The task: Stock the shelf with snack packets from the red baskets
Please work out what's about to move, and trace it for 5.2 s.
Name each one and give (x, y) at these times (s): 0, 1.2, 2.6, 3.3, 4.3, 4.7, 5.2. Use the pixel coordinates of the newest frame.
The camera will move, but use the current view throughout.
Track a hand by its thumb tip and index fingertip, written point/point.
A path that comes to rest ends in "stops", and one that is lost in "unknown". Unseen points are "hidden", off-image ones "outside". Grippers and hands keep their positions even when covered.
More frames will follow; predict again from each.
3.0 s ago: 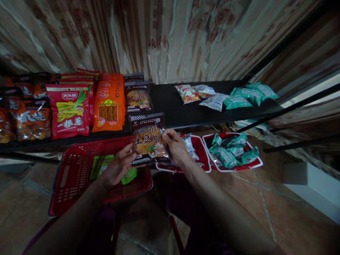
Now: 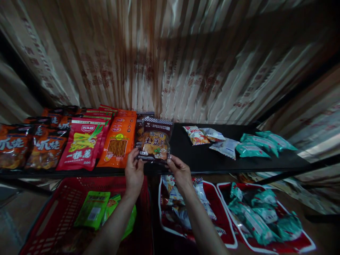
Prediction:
brown potato-slice snack packet: (156, 140) (147, 146) stops
left hand: (143, 158)/(139, 150) (138, 166)/(139, 159) (149, 176)/(149, 163) (150, 180)/(154, 168) (118, 218)/(130, 207) (117, 221)/(129, 207) unknown
right hand: (167, 159)/(168, 156) (162, 161)/(162, 157) (160, 162)/(155, 154) (164, 164)/(157, 156) (156, 177)/(145, 169) (145, 189)/(132, 181) (145, 221)/(130, 210)

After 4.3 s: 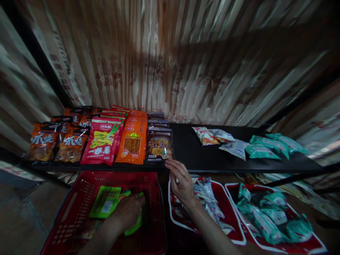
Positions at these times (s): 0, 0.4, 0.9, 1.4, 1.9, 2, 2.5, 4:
right hand: (173, 173)/(164, 166) (164, 184)/(154, 176) (166, 211)/(153, 201) (163, 242)/(154, 238) (154, 226)/(146, 222) (157, 219)/(149, 216) (174, 214)/(166, 211) (177, 197)/(171, 200)

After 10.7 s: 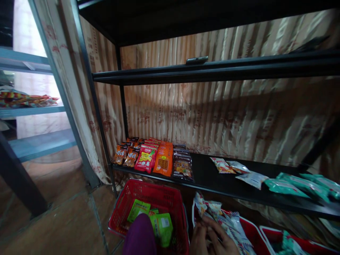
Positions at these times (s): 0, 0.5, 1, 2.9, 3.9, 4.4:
left hand: (211, 244)/(204, 225) (163, 202)/(166, 194) unknown

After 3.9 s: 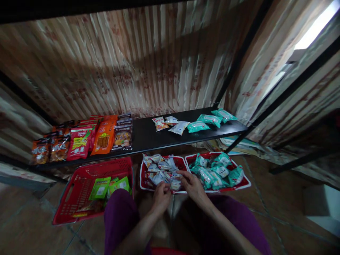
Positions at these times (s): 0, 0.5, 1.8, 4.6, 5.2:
left hand: (169, 193)/(172, 187) (161, 179)/(163, 174) (172, 174)/(174, 169) (143, 160)/(145, 159) (148, 163)/(151, 161)
right hand: (181, 178)/(177, 174) (175, 164)/(172, 162) (180, 171)/(176, 171) (164, 160)/(160, 159) (167, 162)/(165, 162)

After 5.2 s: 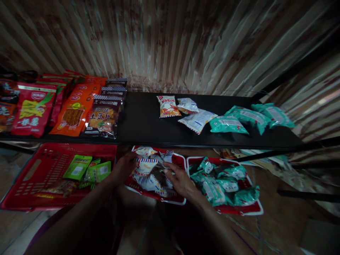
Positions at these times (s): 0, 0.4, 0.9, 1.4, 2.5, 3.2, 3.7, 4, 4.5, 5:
white and orange snack packet with striped edges: (144, 169) (163, 173) (157, 171) (154, 169) (157, 159) (164, 174) (169, 172) (162, 178) (162, 187) (157, 183)
left hand: (136, 163)/(141, 160) (152, 171)/(156, 173) (141, 160)/(141, 158) (144, 154)/(141, 156) (155, 173)/(155, 157) (158, 183)/(159, 177) (158, 179)/(162, 175) (161, 170)/(165, 167) (161, 164)/(165, 172) (157, 159)/(156, 166)
right hand: (166, 169)/(163, 164) (176, 168)/(170, 169) (173, 170)/(171, 170) (161, 180)/(159, 162) (171, 158)/(170, 150) (175, 157)/(176, 159) (181, 154)/(182, 155) (172, 161)/(172, 162) (167, 164)/(167, 162) (168, 162)/(165, 156)

